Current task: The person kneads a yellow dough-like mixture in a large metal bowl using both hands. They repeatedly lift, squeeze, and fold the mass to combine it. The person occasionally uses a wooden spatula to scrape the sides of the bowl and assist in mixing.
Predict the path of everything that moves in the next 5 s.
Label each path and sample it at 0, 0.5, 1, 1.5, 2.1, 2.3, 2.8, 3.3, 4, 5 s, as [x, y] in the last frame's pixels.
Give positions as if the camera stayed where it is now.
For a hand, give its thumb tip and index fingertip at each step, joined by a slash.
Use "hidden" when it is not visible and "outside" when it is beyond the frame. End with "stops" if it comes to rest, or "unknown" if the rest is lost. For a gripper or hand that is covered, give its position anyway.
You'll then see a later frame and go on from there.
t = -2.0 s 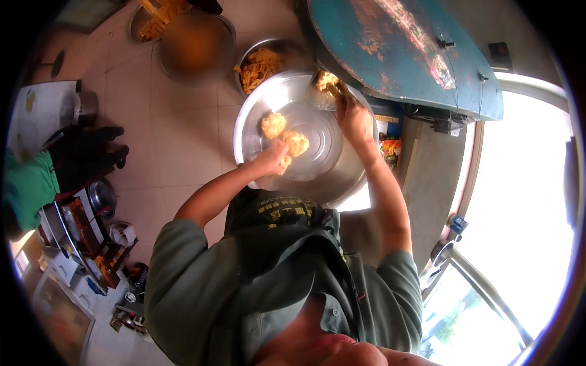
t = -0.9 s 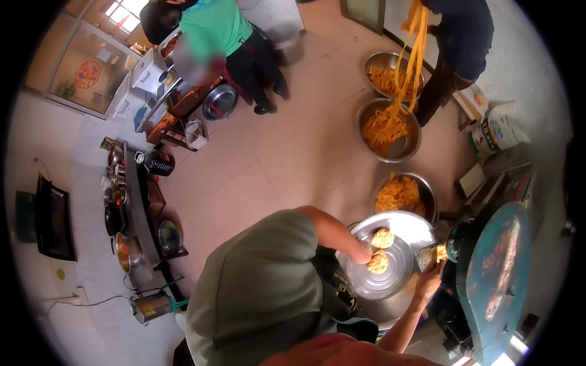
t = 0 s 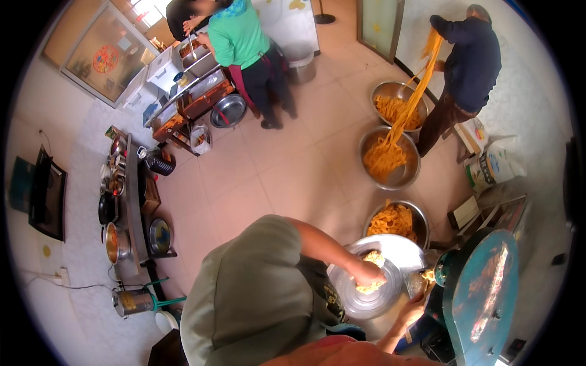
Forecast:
wooden stick spatula: [425, 287] [423, 281] [425, 279] [425, 289] [427, 287] [428, 280] [423, 283] [428, 288] [424, 301] [404, 324]
small yellow dough piece: hidden [358, 281] [361, 286] [366, 291] [367, 292] [368, 292] [368, 292] [405, 288] [427, 281] hidden
small yellow dough piece: hidden [363, 262] [363, 262] [363, 262] [363, 262] [363, 262] [363, 262] [363, 262] [348, 271] [381, 287]
left hand: [368, 286]/[378, 285] [372, 292]/[368, 283] [357, 288]/[372, 281] [366, 290]/[377, 280] [368, 291]/[377, 283] [370, 292]/[377, 284] [371, 291]/[378, 280] [403, 288]/[406, 276] [343, 275]/[351, 275] [373, 283]/[386, 281]
right hand: [424, 288]/[432, 284] [423, 281]/[424, 286] [422, 280]/[425, 284] [422, 286]/[424, 290] [422, 285]/[430, 285] [424, 284]/[432, 283] [419, 282]/[426, 284] [425, 293]/[432, 289] [419, 303]/[423, 305] [396, 331]/[402, 332]

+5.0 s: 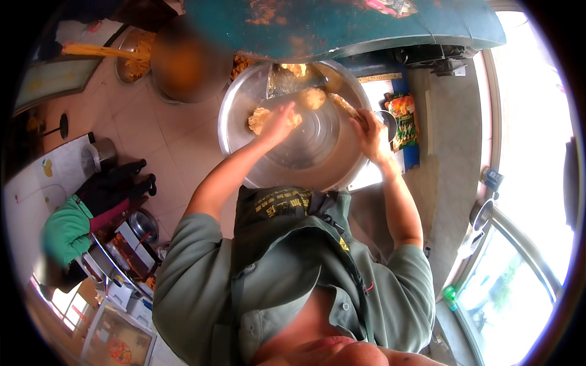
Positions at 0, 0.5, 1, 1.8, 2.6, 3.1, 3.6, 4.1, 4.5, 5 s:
wooden stick spatula: [346, 107] [340, 110] [338, 117] [329, 99] [300, 63] [303, 64] [306, 62] [298, 61] [299, 62] [320, 77]
small yellow dough piece: [295, 120] [304, 134] [301, 145] [288, 164] [295, 166] [287, 170] [285, 168] [285, 166] [291, 140] [288, 67]
left hand: [292, 125]/[294, 109] [306, 139]/[307, 136] [293, 156]/[306, 146] [288, 171]/[292, 167] [295, 174]/[298, 172] [288, 169]/[289, 167] [284, 168]/[288, 165] [281, 164]/[290, 161] [280, 143]/[287, 132] [278, 98]/[285, 82]
right hand: [352, 120]/[358, 111] [348, 124]/[353, 114] [343, 129]/[349, 119] [335, 112]/[338, 101] [294, 72]/[300, 61] [298, 71]/[303, 57] [300, 71]/[303, 59] [296, 68]/[301, 64] [294, 66]/[302, 59] [328, 91]/[333, 86]

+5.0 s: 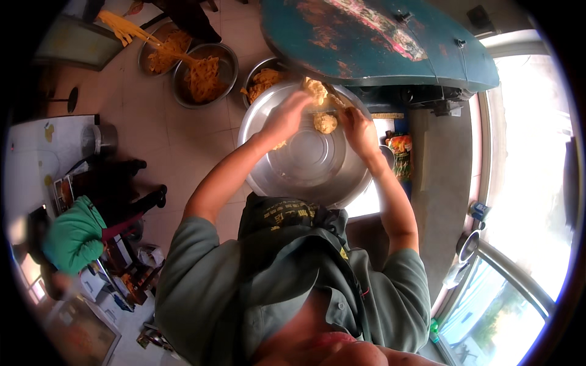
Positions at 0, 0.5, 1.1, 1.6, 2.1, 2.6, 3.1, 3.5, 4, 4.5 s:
wooden stick spatula: [340, 102] [339, 135] [345, 145] [336, 118] [324, 102] [327, 90] [325, 97] [328, 98] [333, 91] [332, 92]
rough yellow dough lump: [278, 143] [281, 145] [279, 150] [278, 155] [294, 162] [303, 169] [302, 173] [300, 176] [287, 180] [290, 170]
left hand: [299, 115]/[308, 102] [283, 156]/[289, 147] [302, 130]/[302, 130] [278, 164]/[284, 156] [297, 168]/[297, 155] [302, 172]/[305, 159] [301, 171]/[305, 166] [299, 174]/[302, 171] [281, 180]/[284, 179] [287, 174]/[287, 171]
right hand: [344, 116]/[349, 112] [345, 149]/[349, 142] [348, 160]/[353, 151] [340, 131]/[345, 124] [324, 103]/[328, 92] [324, 95]/[331, 94] [319, 98]/[328, 97] [324, 99]/[330, 96] [330, 97]/[334, 90] [328, 99]/[331, 90]

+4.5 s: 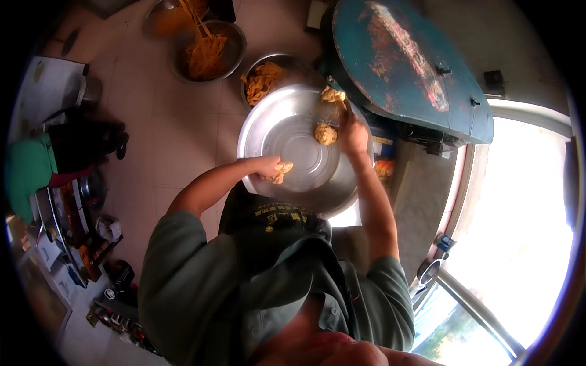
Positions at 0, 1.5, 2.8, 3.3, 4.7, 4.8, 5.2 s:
wooden stick spatula: [347, 109] [334, 102] [334, 105] [344, 111] [337, 102] [339, 101] [344, 109]
rough yellow dough lump: [281, 171] [296, 171] [284, 170] [286, 170] [289, 166] [290, 166] [293, 171]
left hand: [277, 174]/[276, 171] [289, 174]/[292, 169] [284, 177]/[294, 169] [291, 180]/[294, 171] [293, 172]/[294, 160] [292, 171]/[292, 159] [296, 176]/[294, 163]
right hand: [342, 115]/[346, 107] [333, 101]/[338, 104] [332, 109]/[337, 111] [337, 111]/[342, 109] [329, 106]/[334, 110] [332, 106]/[337, 108] [335, 109]/[341, 102]

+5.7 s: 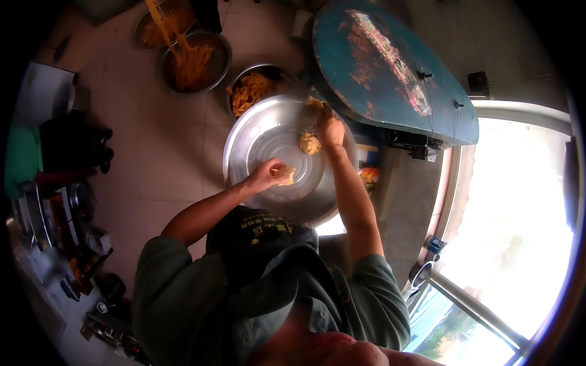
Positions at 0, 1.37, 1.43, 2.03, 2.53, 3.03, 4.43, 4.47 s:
wooden stick spatula: [324, 112] [335, 170] [334, 170] [333, 172] [332, 172] [332, 173] [327, 116] [327, 116]
rough yellow dough lump: [286, 174] [286, 131] [283, 132] [257, 169] [273, 139] [283, 202] [270, 198] [270, 198]
left hand: [287, 180]/[286, 167] [287, 137]/[290, 130] [287, 137]/[289, 130] [252, 178]/[260, 172] [277, 148]/[276, 140] [275, 204]/[284, 202] [266, 200]/[269, 196] [267, 199]/[270, 195]
right hand: [320, 116]/[325, 113] [332, 183]/[341, 176] [332, 183]/[341, 176] [331, 183]/[340, 177] [330, 185]/[340, 179] [331, 185]/[340, 178] [321, 119]/[325, 109] [321, 119]/[323, 111]

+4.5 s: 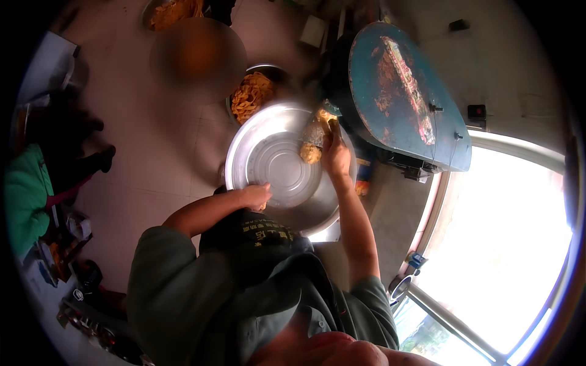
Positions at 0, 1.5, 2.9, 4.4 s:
rough yellow dough lump: [263, 203] [270, 188] [300, 166] [320, 121]
left hand: [260, 204]/[263, 200] [270, 191]/[272, 185] [304, 177]/[305, 161] [292, 135]/[301, 118]

